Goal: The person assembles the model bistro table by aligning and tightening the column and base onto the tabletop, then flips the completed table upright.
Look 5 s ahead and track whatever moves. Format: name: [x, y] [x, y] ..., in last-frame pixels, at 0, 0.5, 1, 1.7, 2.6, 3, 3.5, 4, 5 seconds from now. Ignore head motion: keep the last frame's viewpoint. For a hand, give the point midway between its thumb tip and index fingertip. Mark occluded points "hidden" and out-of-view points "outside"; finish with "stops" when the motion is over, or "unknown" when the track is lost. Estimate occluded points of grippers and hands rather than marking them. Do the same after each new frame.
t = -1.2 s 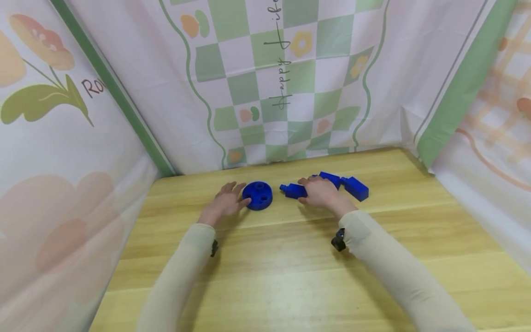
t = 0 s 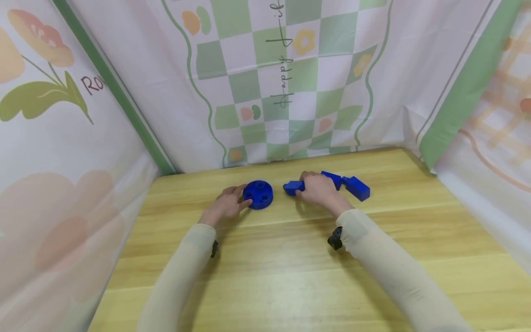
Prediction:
blue block leg with peg: [295, 187] [286, 184] [278, 186] [268, 186] [266, 189] [266, 190] [262, 191] [261, 190] [262, 187]
right hand: [309, 187] [299, 181] [289, 181] [280, 182] [278, 189] [276, 190] [271, 190] [270, 190] [271, 185]

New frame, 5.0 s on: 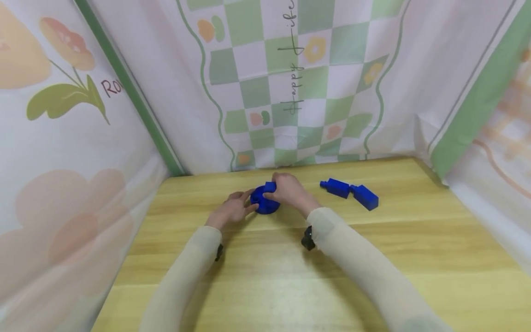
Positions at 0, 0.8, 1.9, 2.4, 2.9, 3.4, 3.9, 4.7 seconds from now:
right hand: [279, 190] [284, 193] [281, 195] [282, 196] [300, 186] [324, 183] [334, 181] [335, 183]

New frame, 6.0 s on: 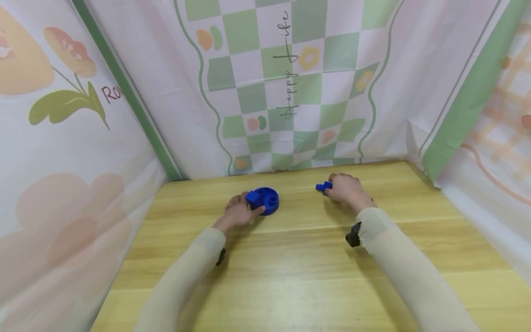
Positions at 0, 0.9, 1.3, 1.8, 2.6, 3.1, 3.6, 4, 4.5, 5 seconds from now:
blue block leg with peg: [326, 188] [328, 189] [328, 190] [321, 183] [305, 182] [288, 185] [279, 190] [278, 191] [275, 195] [273, 196]
right hand: [339, 185] [347, 189] [350, 191] [335, 182] [316, 178] [300, 180] [289, 187] [289, 190] [286, 193] [283, 195]

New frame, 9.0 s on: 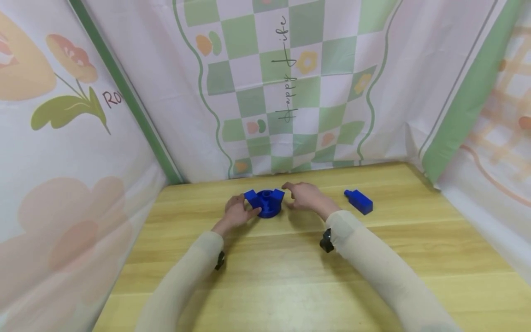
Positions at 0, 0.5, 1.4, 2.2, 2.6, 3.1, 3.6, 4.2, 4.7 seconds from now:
blue block leg with peg: [253, 198] [253, 198] [253, 193] [256, 188] [257, 186] [260, 185] stops
blue block leg with peg: [276, 197] [275, 199] [269, 201] [261, 202] [257, 202] [255, 201] [254, 200] stops
right hand: [296, 196] [300, 196] [310, 194] [326, 189] [330, 189] [332, 190] [343, 189] [360, 189] [373, 207]

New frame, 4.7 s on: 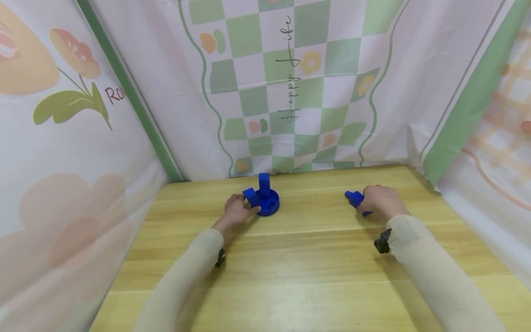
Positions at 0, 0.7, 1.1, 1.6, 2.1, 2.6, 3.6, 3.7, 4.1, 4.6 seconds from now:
blue block leg with peg: [358, 201] [355, 195] [353, 189] [348, 186] [336, 186] [321, 185] [289, 190] [286, 191] [280, 192] [277, 193]
right hand: [374, 208] [373, 199] [367, 187] [358, 181] [348, 180] [331, 181] [299, 185] [296, 186] [289, 187] [286, 190]

